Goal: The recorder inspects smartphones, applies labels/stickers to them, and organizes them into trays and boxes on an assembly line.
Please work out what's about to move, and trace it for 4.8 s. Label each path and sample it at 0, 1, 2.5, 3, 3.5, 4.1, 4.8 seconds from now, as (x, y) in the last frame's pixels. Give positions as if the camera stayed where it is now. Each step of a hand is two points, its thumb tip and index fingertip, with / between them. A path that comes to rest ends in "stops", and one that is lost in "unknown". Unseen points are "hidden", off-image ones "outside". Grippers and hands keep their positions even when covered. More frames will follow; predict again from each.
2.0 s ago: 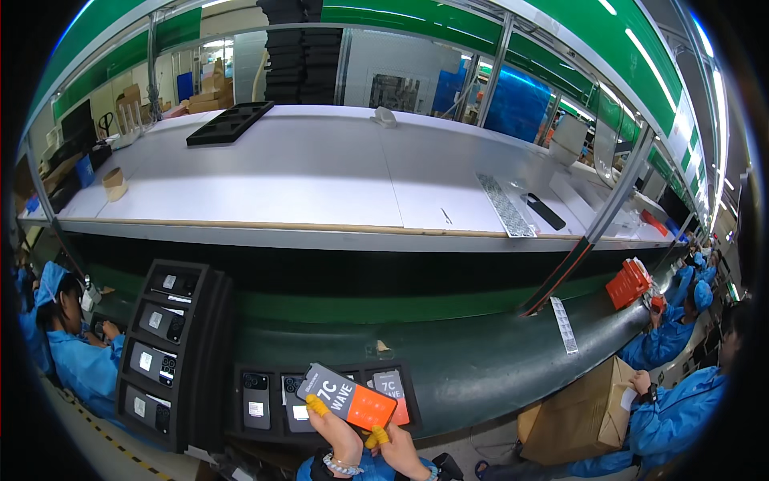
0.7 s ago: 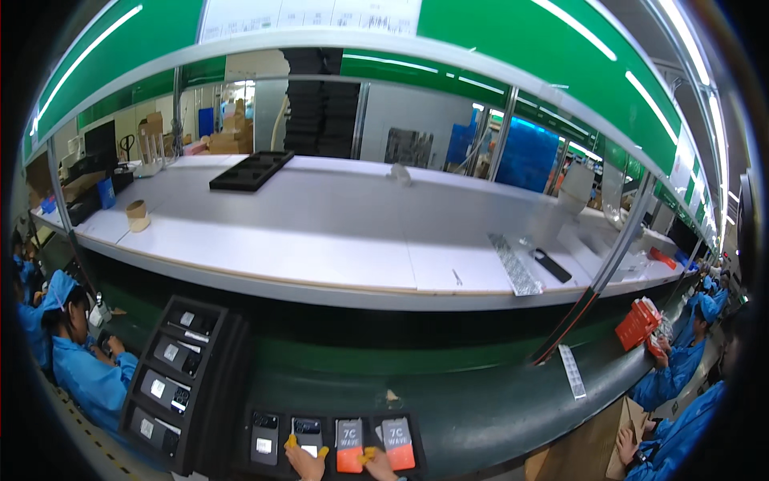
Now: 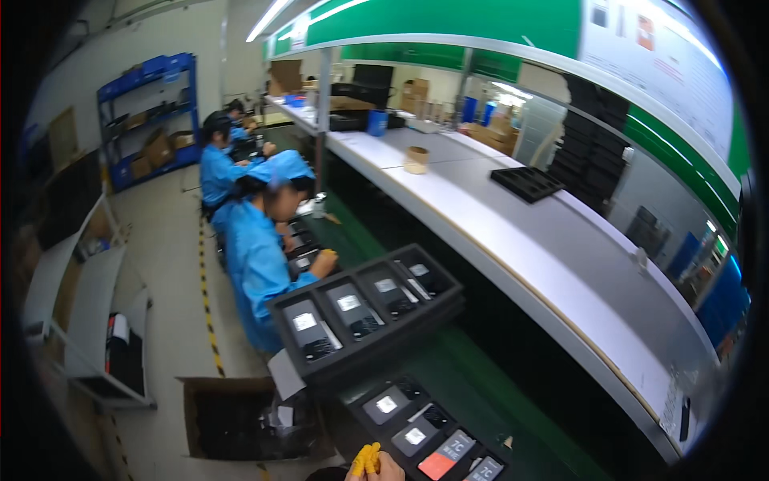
stack of black phone cases: hidden hidden hidden hidden (222, 425) (208, 428) (309, 479)
left hand: (362, 463)/(371, 447) (216, 454)/(240, 473) (191, 461)/(204, 465) (193, 461)/(204, 464) (191, 463)/(201, 464) (204, 434)/(193, 420) (242, 420)/(249, 412)
right hand: (372, 460)/(374, 456) (220, 475)/(223, 475) (224, 435)/(224, 425) (220, 428)/(230, 413) (221, 434)/(224, 419) (213, 431)/(220, 425) outside/(329, 474)

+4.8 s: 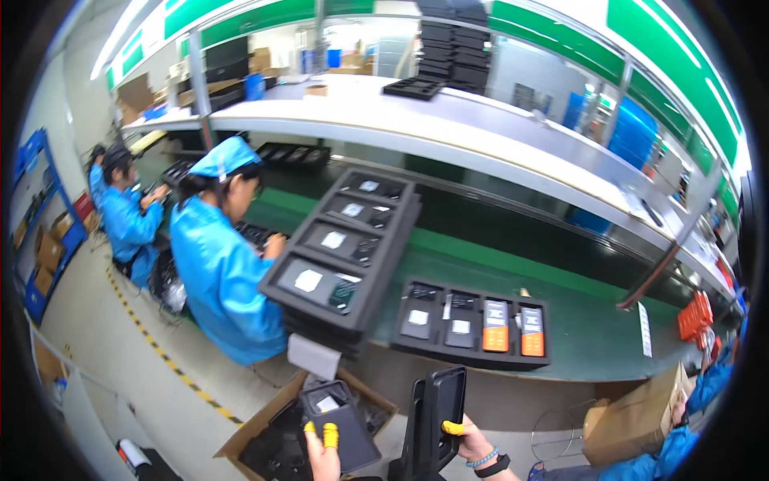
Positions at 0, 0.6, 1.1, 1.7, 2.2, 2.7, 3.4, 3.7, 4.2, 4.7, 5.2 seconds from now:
stack of black phone cases: (433, 423) (540, 433) (524, 418) (506, 400) (556, 333) (553, 336) (561, 337) (561, 343) (547, 323) (561, 319) (561, 319)
right hand: (446, 423)/(436, 408) (542, 442)/(518, 417) (517, 476)/(498, 444) (520, 462)/(490, 429) (567, 342)/(572, 330) (557, 344)/(556, 341) (559, 327)/(555, 319) (562, 356)/(564, 356) (544, 336)/(548, 333) (535, 358)/(537, 356) outside/(367, 475)

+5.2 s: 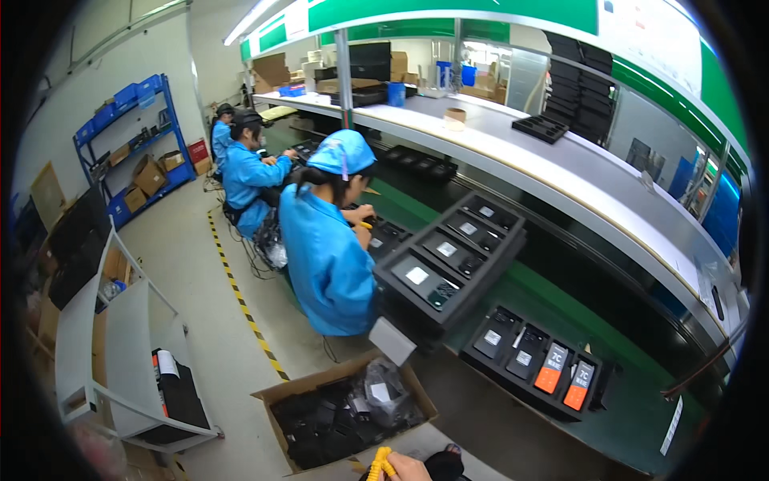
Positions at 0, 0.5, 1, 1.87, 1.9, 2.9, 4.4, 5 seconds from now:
light grey glove: (646, 179) (646, 179) (646, 179) (646, 179) (646, 179) (643, 188) (610, 342) (632, 309)
light grey glove: (646, 179) (646, 179) (646, 179) (646, 179) (646, 179) (643, 188) (610, 342) (632, 309)
left hand: (386, 470)/(391, 454) (390, 442)/(397, 434) (481, 378)/(480, 369) (537, 334)/(533, 328) (539, 332)/(535, 326) (559, 335)/(548, 318) (553, 345)/(549, 330) (573, 334)/(577, 339)
right hand: (385, 465)/(382, 456) (410, 445)/(395, 444) (557, 409)/(549, 407) (657, 217)/(658, 214) (659, 214)/(660, 211) (644, 205)/(646, 204) (568, 388)/(573, 382) (577, 346)/(574, 332)

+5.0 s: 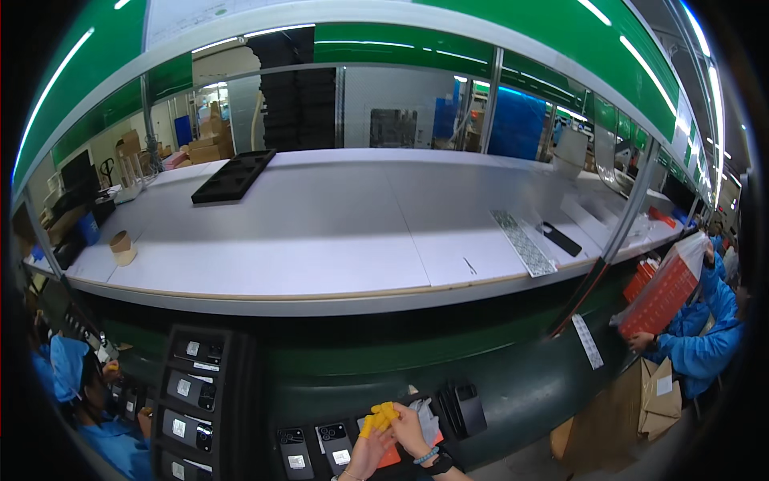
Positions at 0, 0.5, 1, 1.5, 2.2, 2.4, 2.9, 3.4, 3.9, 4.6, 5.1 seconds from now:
yellow finger cot: hidden (376, 345) (339, 270) stops
yellow finger cot: hidden hidden hidden (342, 250) (351, 216) hidden hidden hidden (368, 231) stops
yellow finger cot: hidden hidden hidden (304, 271) (321, 274) (324, 272) (344, 257) stops
left hand: (373, 421)/(387, 412) (379, 384)/(379, 366) (338, 287)/(341, 275) (305, 267)/(303, 257) (323, 270)/(308, 259) (325, 271)/(308, 257) (329, 275)/(322, 264) (346, 269)/(345, 265) (354, 280)/(354, 287) (410, 351)/(405, 328) (415, 440)/(418, 430)
right hand: (392, 419)/(377, 408) (387, 352)/(378, 345) (344, 276)/(344, 264) (349, 254)/(343, 244) (347, 240)/(346, 219) (339, 252)/(334, 242) (349, 251)/(351, 244) (350, 265)/(355, 237) (367, 292)/(370, 268) (388, 337)/(399, 297) (404, 439)/(397, 392)

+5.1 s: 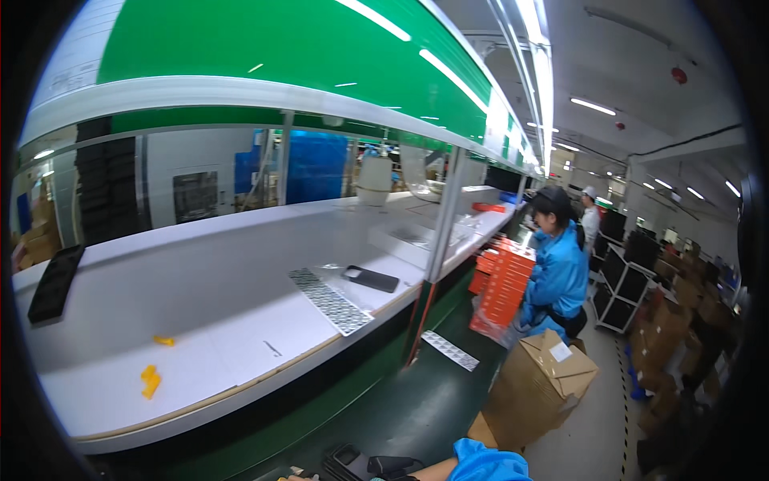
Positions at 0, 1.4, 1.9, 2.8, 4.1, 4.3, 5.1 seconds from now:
right hand: outside outside outside outside (335, 471)/(326, 477) outside outside

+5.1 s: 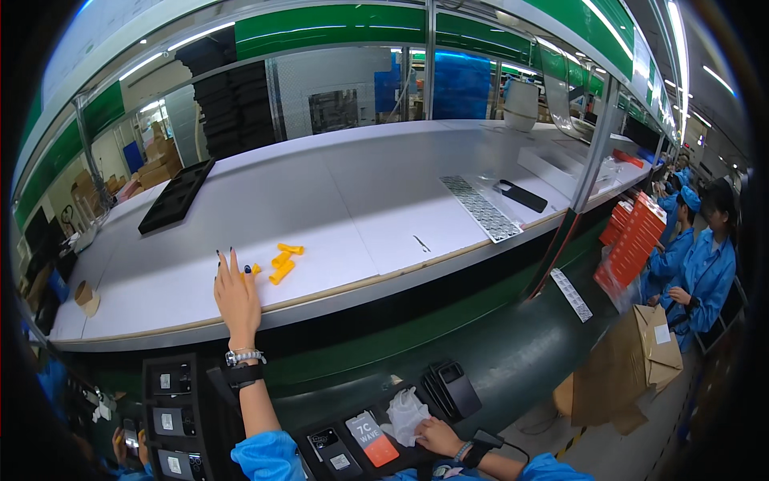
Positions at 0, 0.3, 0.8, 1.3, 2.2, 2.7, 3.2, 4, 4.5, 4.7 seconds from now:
light grey glove: (406, 415) (410, 408) (437, 413) (424, 414) (414, 421) (412, 422) (410, 428) (381, 422) (324, 419) (309, 430)
left hand: (248, 274)/(233, 254) (246, 310)/(233, 296) (416, 422)/(430, 423) (401, 426)/(384, 417) (420, 446)/(411, 435) (418, 446)/(407, 436) (423, 453)/(428, 443) (375, 412)/(386, 401) (301, 402)/(309, 379) (285, 410)/(290, 384)
right hand: (419, 440)/(417, 431) (422, 419)/(425, 418) (448, 408)/(437, 406) (454, 430)/(445, 433) (431, 439)/(433, 435) (432, 435)/(436, 428) (427, 444)/(432, 440) (384, 451)/(383, 445) (344, 457)/(343, 452) (326, 477)/(323, 472)

